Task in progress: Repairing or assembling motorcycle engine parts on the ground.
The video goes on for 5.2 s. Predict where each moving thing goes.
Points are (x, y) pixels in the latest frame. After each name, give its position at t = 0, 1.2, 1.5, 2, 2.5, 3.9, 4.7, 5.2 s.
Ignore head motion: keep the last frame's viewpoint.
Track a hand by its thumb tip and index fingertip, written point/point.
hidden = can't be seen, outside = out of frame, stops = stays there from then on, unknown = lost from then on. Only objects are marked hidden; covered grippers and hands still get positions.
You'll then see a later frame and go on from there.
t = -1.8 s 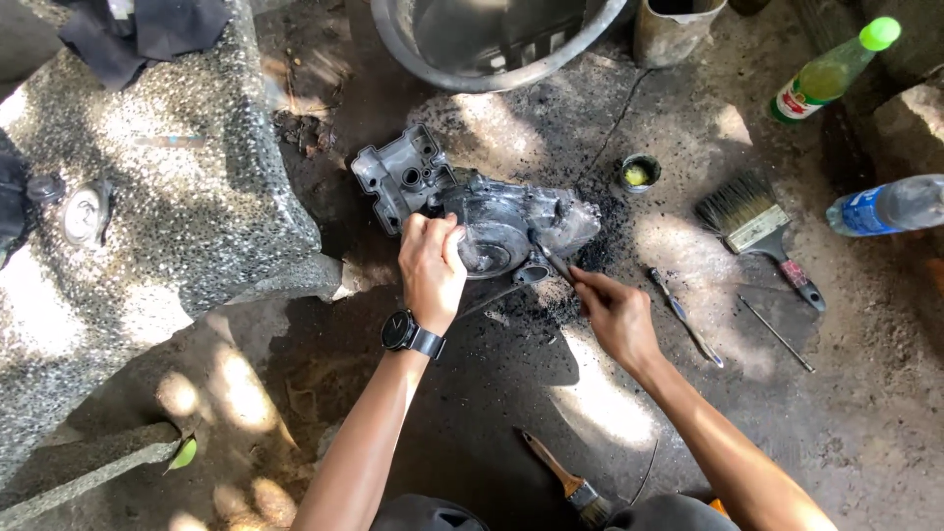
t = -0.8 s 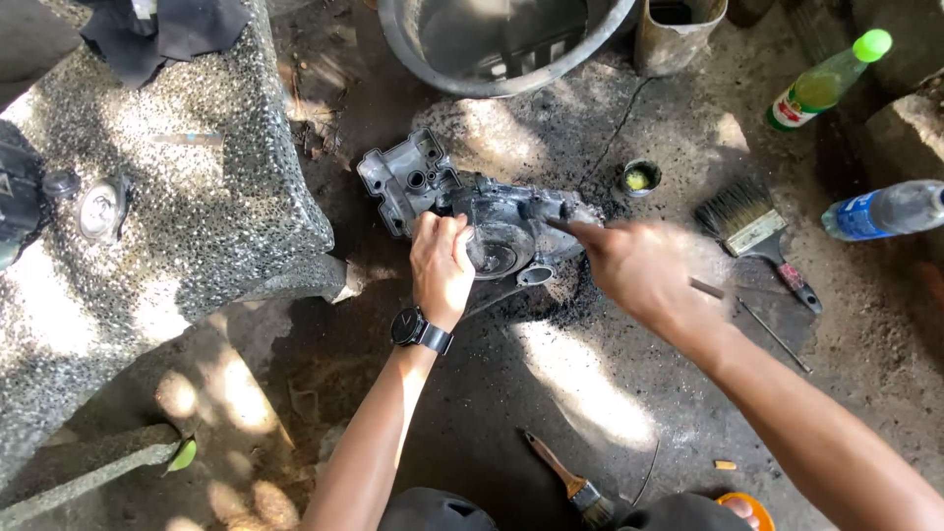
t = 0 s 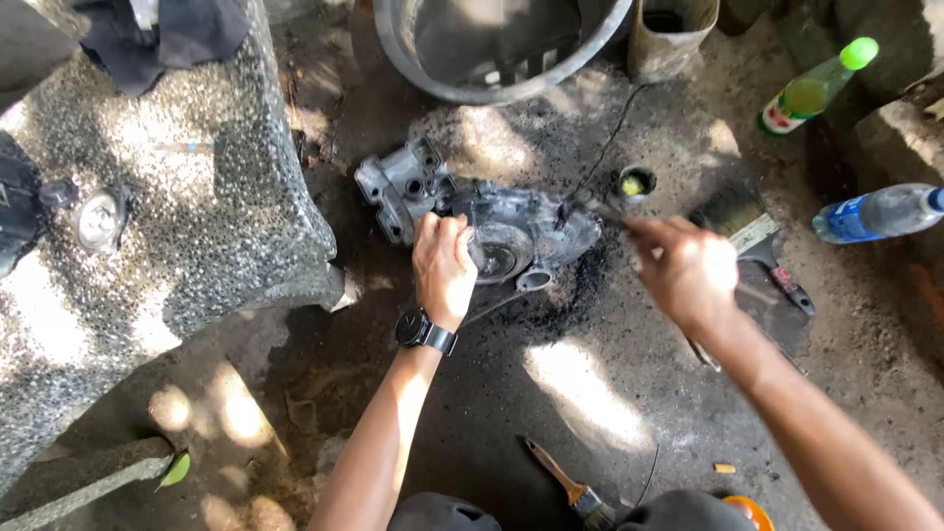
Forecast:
long-handled dark scrubbing brush: (680, 257) (710, 389) stops
thin metal rod: (785, 354) (735, 320) (569, 230) (558, 217) (558, 212) (551, 201) stops
right hand: (625, 238)/(619, 222) (735, 334)/(743, 325) (595, 248)/(584, 235) (589, 222)/(568, 216) (586, 214)/(565, 213) (583, 193)/(555, 196) (575, 196)/(562, 196) (575, 193)/(558, 194)

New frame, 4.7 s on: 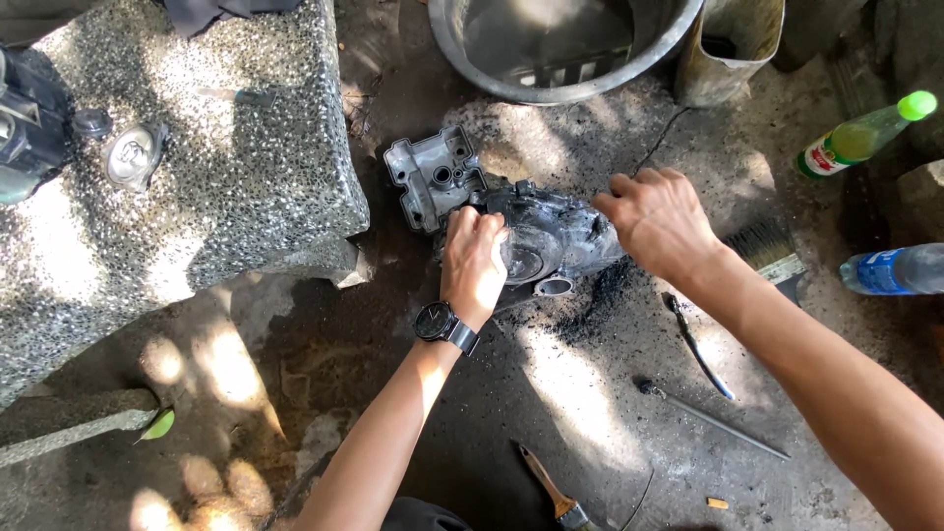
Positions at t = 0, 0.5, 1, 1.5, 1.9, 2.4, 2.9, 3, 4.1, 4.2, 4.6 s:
grey metal crankcase cover: (537, 239) (540, 238) (542, 240) (554, 242) stops
thin metal rod: (602, 208) (608, 206) (606, 238) (587, 255) (549, 252) (590, 261) (580, 253) (580, 245) (577, 248) (563, 248) (567, 244)
right hand: (620, 207)/(604, 205) (620, 203)/(601, 203) (619, 239)/(602, 235) (595, 262)/(586, 254) (570, 261)/(561, 254) (596, 269)/(588, 259) (588, 263)/(578, 253) (593, 259)/(584, 248) (588, 253)/(577, 246) (578, 258)/(571, 252) (573, 259)/(568, 251)

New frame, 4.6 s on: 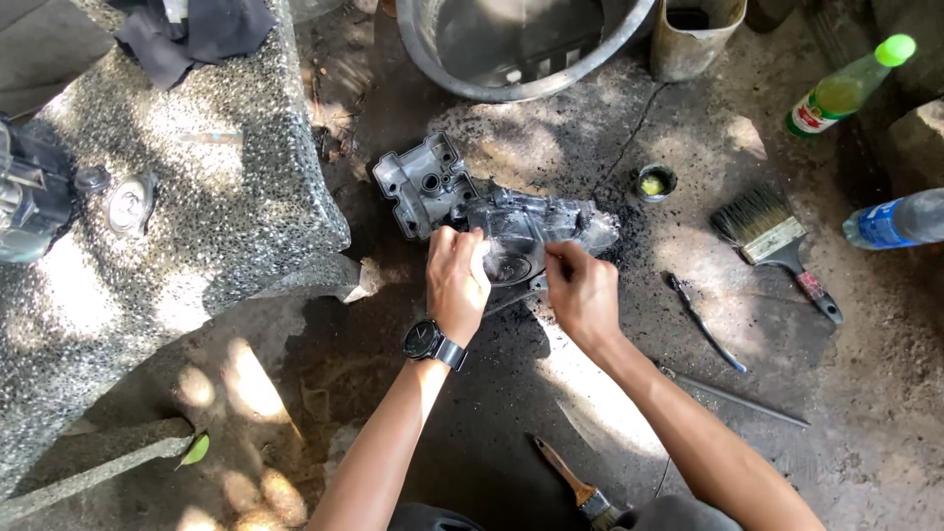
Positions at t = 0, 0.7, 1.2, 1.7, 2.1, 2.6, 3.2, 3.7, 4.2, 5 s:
grey metal crankcase cover: (527, 240) (527, 241) (527, 241) (516, 241) (502, 240) (507, 239) (508, 234) (510, 235) (509, 235) (520, 234)
thin metal rod: (544, 242) (536, 238) (547, 238) (559, 199) (540, 183) (556, 181) (544, 176) (546, 176) (547, 184) (573, 195)
right hand: (551, 257)/(546, 249) (555, 252)/(549, 245) (559, 250)/(551, 242) (573, 194)/(549, 191) (567, 173)/(544, 174) (594, 174)/(553, 173) (578, 163)/(542, 170) (587, 154)/(544, 168) (583, 179)/(546, 175) (592, 182)/(563, 187)

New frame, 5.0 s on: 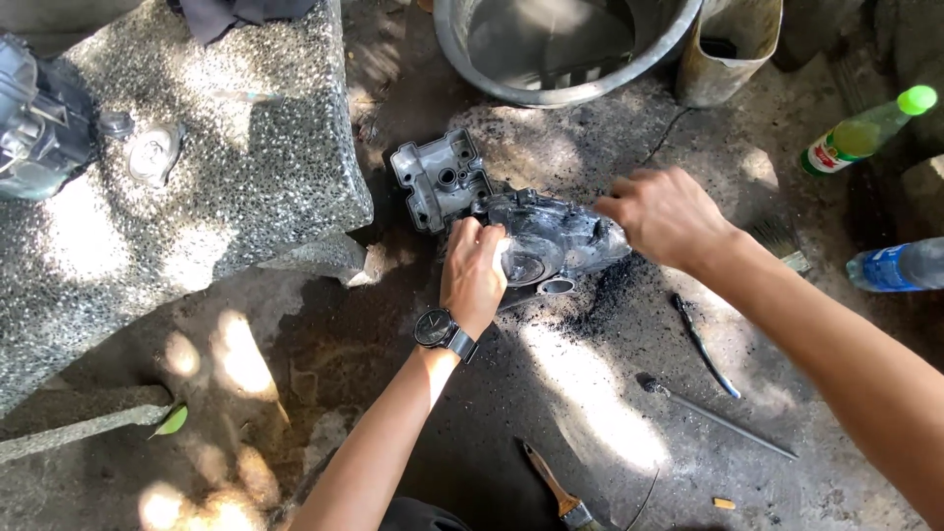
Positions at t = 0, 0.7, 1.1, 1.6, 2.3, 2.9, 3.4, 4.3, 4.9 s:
grey metal crankcase cover: (543, 243) (543, 243) (542, 243) (541, 240) (558, 255) (565, 252) (564, 250) (570, 247) (575, 245)
thin metal rod: (600, 209) (575, 206) (576, 203) (595, 200) (632, 243) (617, 245) (653, 338) (628, 285) (605, 409)
left hand: (486, 254)/(498, 231) (486, 257)/(499, 232) (488, 255)/(499, 232) (486, 253)/(495, 234) (497, 263)/(500, 260) (505, 261)/(511, 254) (501, 256)/(505, 251) (502, 245)/(509, 236) (510, 233)/(512, 225)
right hand: (621, 198)/(591, 201) (609, 205)/(575, 199) (615, 200)/(577, 197) (617, 202)/(589, 196) (617, 246)/(603, 240) (601, 264)/(589, 251) (633, 351)/(628, 342) (610, 297)/(602, 291) (594, 420)/(592, 413)

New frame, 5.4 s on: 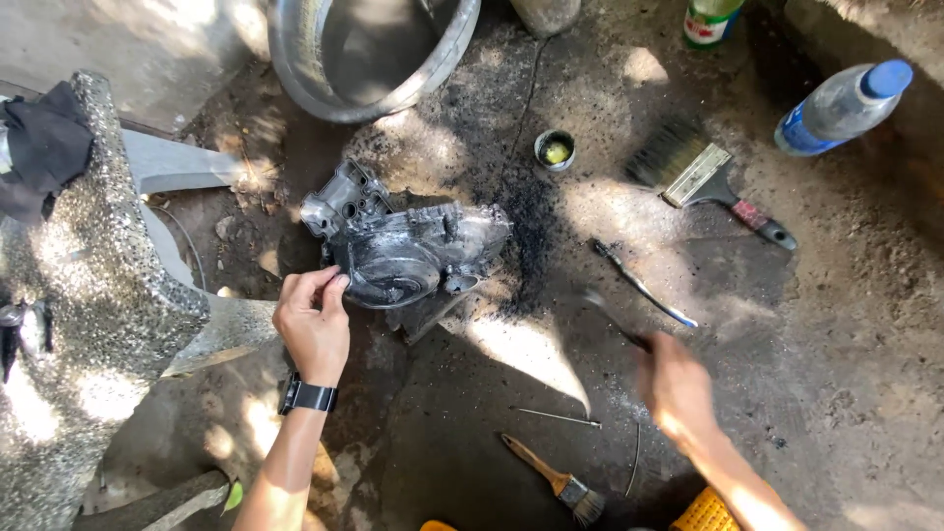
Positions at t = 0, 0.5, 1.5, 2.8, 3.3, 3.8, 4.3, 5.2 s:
long-handled dark scrubbing brush: (656, 350) (529, 288) (518, 278) (513, 298) (513, 297) (511, 301) (510, 306) (517, 325)
right hand: (639, 354)/(640, 338) (512, 283)/(507, 267) (509, 278)/(504, 265) (500, 292)/(498, 279) (503, 294)/(503, 280) (501, 296)/(501, 281) (503, 299)/(503, 285) (509, 307)/(509, 295)

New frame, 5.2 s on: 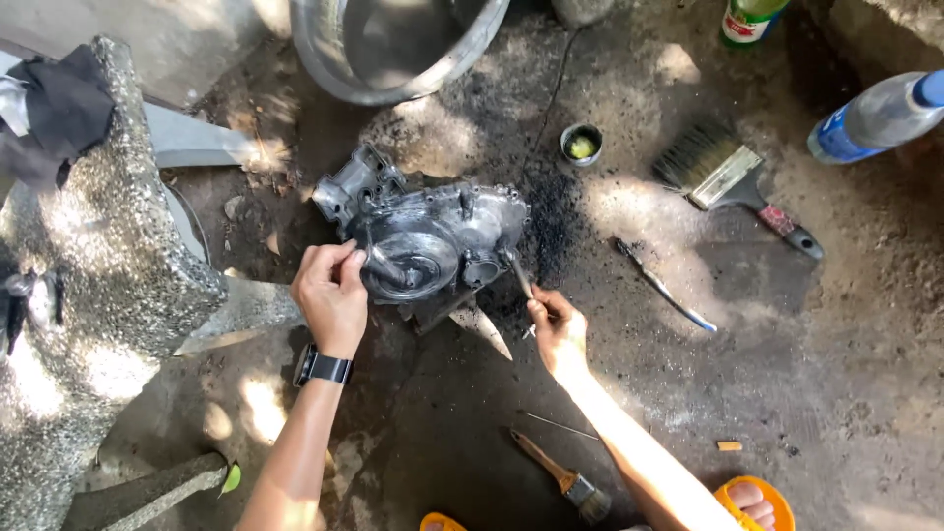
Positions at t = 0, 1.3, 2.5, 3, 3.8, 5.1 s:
long-handled dark scrubbing brush: (541, 316) (538, 293) (560, 287) (659, 353) (682, 364) (682, 364)
thin metal rod: (562, 426) (562, 426) (562, 426) (562, 426) (534, 288) (516, 248)
right hand: (532, 297)/(532, 284) (531, 287)/(530, 279) (552, 280)/(549, 274) (636, 362)/(629, 342) (552, 307)/(543, 289) (541, 253)/(519, 252)

